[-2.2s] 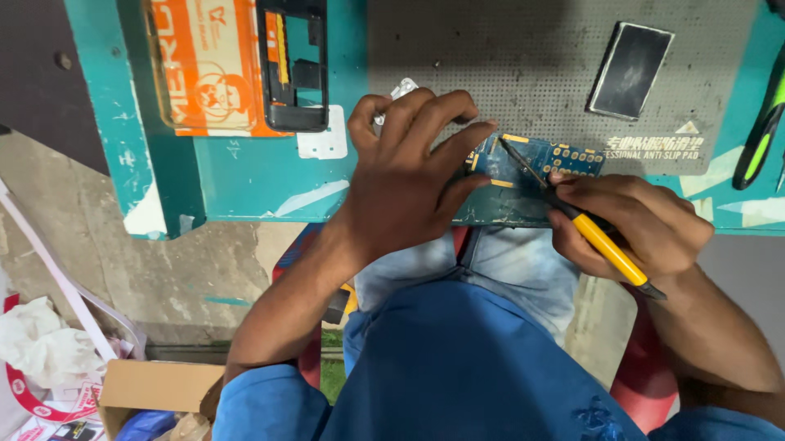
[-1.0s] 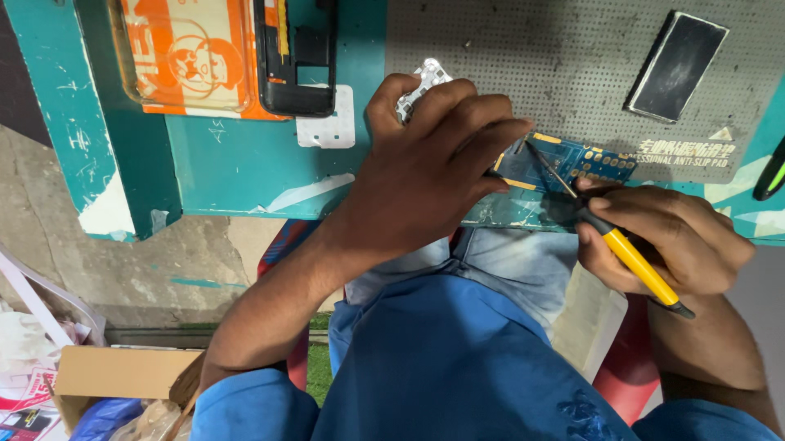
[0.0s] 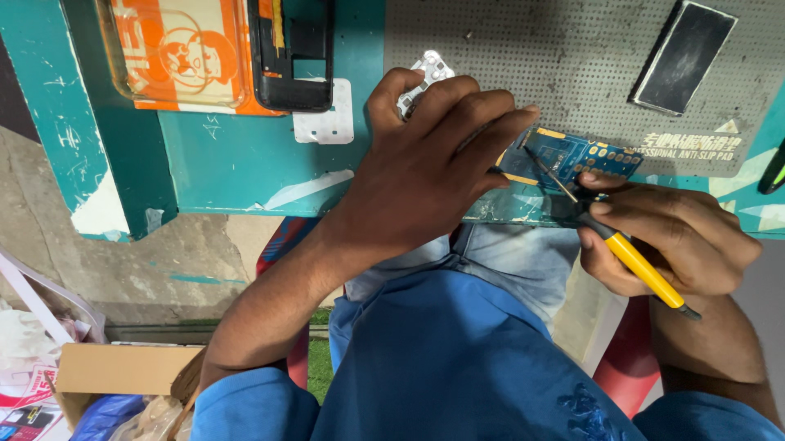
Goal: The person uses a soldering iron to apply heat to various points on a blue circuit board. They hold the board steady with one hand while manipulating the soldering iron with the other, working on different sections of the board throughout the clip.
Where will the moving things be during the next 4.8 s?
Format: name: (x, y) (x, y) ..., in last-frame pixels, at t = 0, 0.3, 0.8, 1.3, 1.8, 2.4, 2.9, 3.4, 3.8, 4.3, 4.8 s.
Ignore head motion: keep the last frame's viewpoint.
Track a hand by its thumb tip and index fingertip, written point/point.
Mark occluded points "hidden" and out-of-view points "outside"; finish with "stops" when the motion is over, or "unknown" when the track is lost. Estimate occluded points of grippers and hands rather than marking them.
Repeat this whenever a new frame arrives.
yellow-handled soldering iron: (612, 238) (612, 237) (613, 234) (582, 298) (563, 318) (557, 315) (554, 303) (557, 279) (561, 264) (574, 244) (584, 232)
blue circuit board: (568, 163) (568, 163) (568, 164) (541, 237) (528, 279) (526, 282) (526, 275) (525, 258) (534, 244) (540, 215) (559, 196)
left hand: (501, 191)/(522, 119) (501, 190)/(522, 118) (502, 190)/(520, 118) (484, 258)/(497, 203) (486, 293)/(484, 247) (484, 292)/(485, 250) (481, 285)/(478, 245) (476, 270)/(473, 229) (481, 255)/(479, 214) (485, 232)/(480, 189) (497, 215)/(496, 164)
right hand: (576, 213)/(606, 210) (575, 215)/(606, 209) (576, 208)/(604, 208) (564, 281)/(573, 266) (540, 313)/(552, 293) (538, 315)/(546, 293) (533, 303)/(543, 284) (535, 278)/(547, 262) (530, 273)/(550, 244) (543, 248)/(571, 223) (552, 237)/(573, 212)

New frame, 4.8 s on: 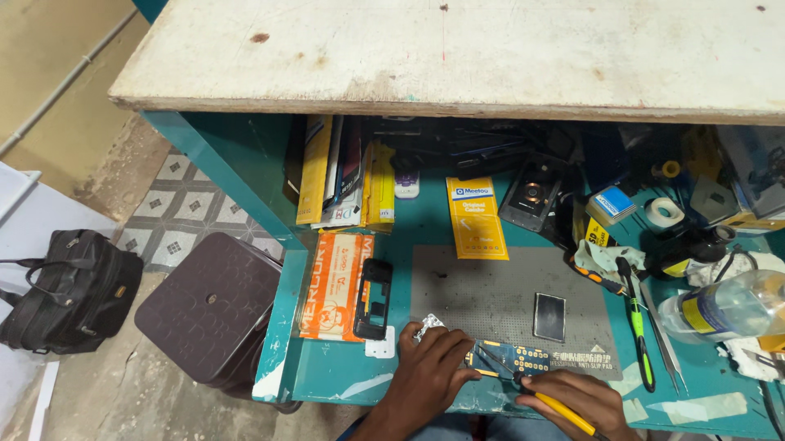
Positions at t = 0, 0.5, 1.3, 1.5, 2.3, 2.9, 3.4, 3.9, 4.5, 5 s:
yellow-handled soldering iron: (540, 396) (539, 390) (536, 382) stops
left hand: (479, 378)/(470, 344) (477, 369)/(467, 336) stops
right hand: (523, 405)/(526, 380) (521, 402)/(526, 378) (522, 389)/(526, 360) stops

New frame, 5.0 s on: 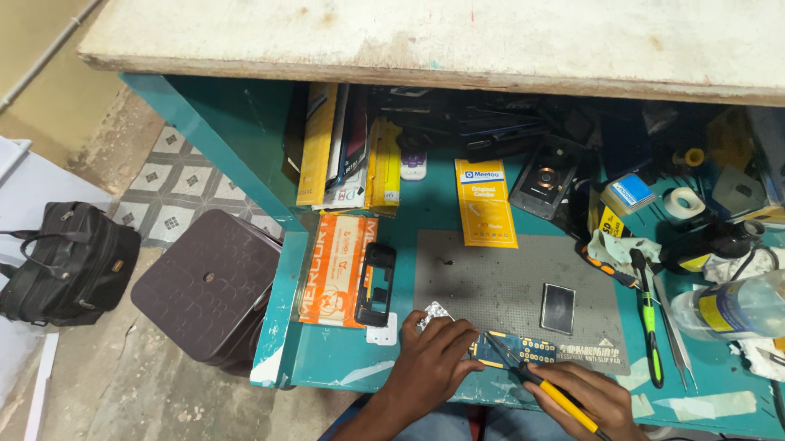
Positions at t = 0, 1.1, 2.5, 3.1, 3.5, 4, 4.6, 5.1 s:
yellow-handled soldering iron: (545, 385) (545, 384) (541, 371) (528, 364) stops
blue circuit board: (513, 350) (512, 351) (507, 332) (495, 335) stops
small black component: (448, 262) (448, 262) (448, 262) hidden hidden hidden (455, 283) (446, 282)
left hand: (481, 369)/(473, 334) (481, 369)/(471, 334) (465, 335)/(463, 315) (441, 256)/(445, 248) (433, 253)/(440, 249) (447, 294)/(449, 275) (447, 323)/(449, 300) (446, 323)/(450, 312)
right hand: (532, 393)/(533, 367) (531, 391)/(533, 365) (525, 368)/(535, 351) (512, 364)/(520, 347) (513, 368)/(520, 352) (511, 365)/(517, 348) stops

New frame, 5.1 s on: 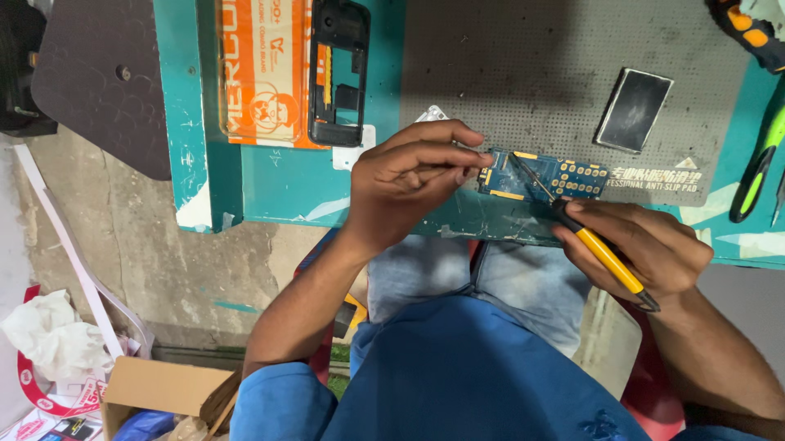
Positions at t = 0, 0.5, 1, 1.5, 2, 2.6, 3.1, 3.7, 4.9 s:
yellow-handled soldering iron: (583, 233) (584, 232) (583, 236) (583, 235) (583, 236) (585, 238) (587, 236) (599, 230) (602, 229)
small black component: (461, 146) (440, 139) (440, 140) (449, 152) (458, 164) (461, 194) hidden hidden hidden
left hand: (465, 172)/(474, 156) (437, 153)/(443, 146) (433, 147)/(439, 126) (441, 162)/(444, 148) (451, 167)/(457, 142) (453, 181)/(458, 158) (456, 180)/(460, 159) (486, 177)/(503, 163) (498, 181)/(515, 157)
right hand: (554, 225)/(577, 203) (556, 229)/(582, 207) (557, 232)/(581, 210) (557, 229)/(581, 208) (556, 230)/(579, 208) (557, 237)/(581, 213) (558, 234)/(583, 209) (573, 224)/(594, 198) (573, 223)/(600, 198)

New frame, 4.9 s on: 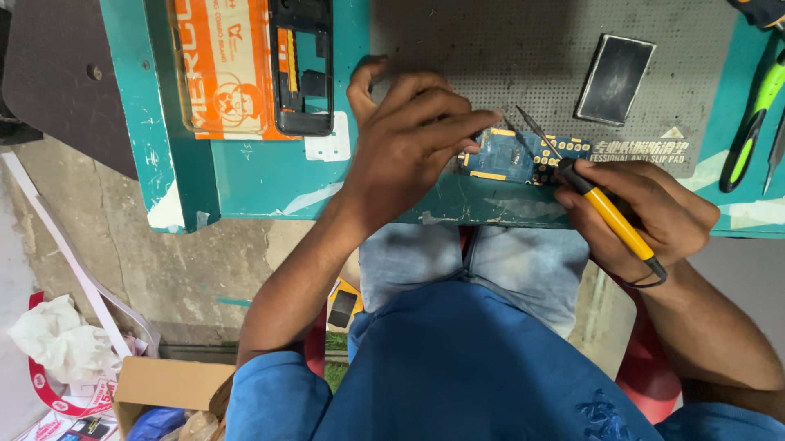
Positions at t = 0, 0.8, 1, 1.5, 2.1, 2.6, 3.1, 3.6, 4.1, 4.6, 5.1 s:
yellow-handled soldering iron: (592, 194) (594, 194) (593, 194) (593, 193) (595, 194) (592, 189) (597, 192) (603, 184) stops
blue circuit board: (525, 157) (525, 157) (525, 157) (525, 157) (525, 157) (532, 154) (532, 159) (537, 159) (544, 154) stops
left hand: (479, 148)/(495, 120) (476, 138)/(496, 126) (464, 137)/(495, 122) (464, 137)/(497, 120) (482, 147)/(502, 110) (484, 146)/(476, 123) (487, 157)/(476, 145) (482, 152)/(474, 138) (491, 149)/(478, 126) (477, 147)/(485, 131) (482, 149)/(491, 135)
right hand: (562, 188)/(590, 159) (562, 190)/(590, 160) (562, 188)/(589, 159) (562, 187)/(588, 157) (561, 192)/(588, 160) (562, 181)/(588, 154) (561, 187)/(593, 158) (565, 178)/(608, 146) (570, 183)/(604, 149) stops

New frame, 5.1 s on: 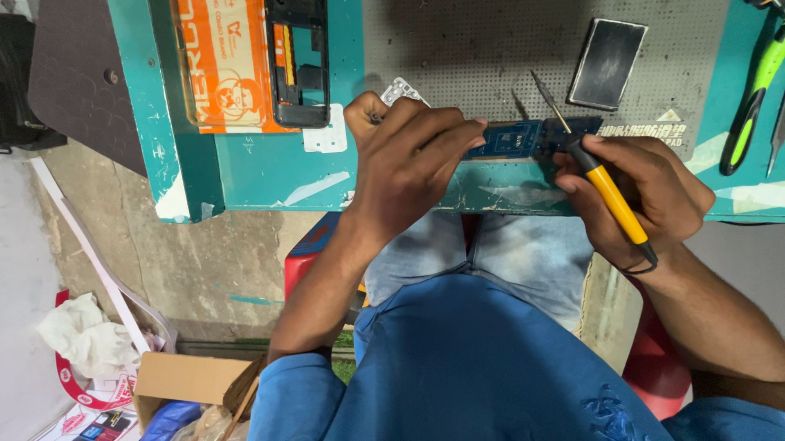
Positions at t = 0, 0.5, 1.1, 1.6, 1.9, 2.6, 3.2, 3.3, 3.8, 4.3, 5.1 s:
yellow-handled soldering iron: (596, 174) (595, 171) (597, 169) (574, 201) (567, 203) (562, 200) (563, 201) (562, 199) stops
left hand: (474, 141)/(481, 126) (482, 138)/(478, 128) (472, 135)/(483, 121) (478, 136)/(476, 116) (478, 137)/(475, 115) (477, 136)/(477, 115) (478, 137)/(478, 114) (479, 136)/(477, 115) (478, 136)/(477, 107) stops
right hand: (558, 173)/(592, 137) (560, 167)/(593, 130) (563, 171)/(598, 133) (547, 189)/(566, 167) (539, 192)/(558, 174) (538, 196)/(554, 176) (532, 194)/(548, 174) (533, 192)/(549, 171) stops

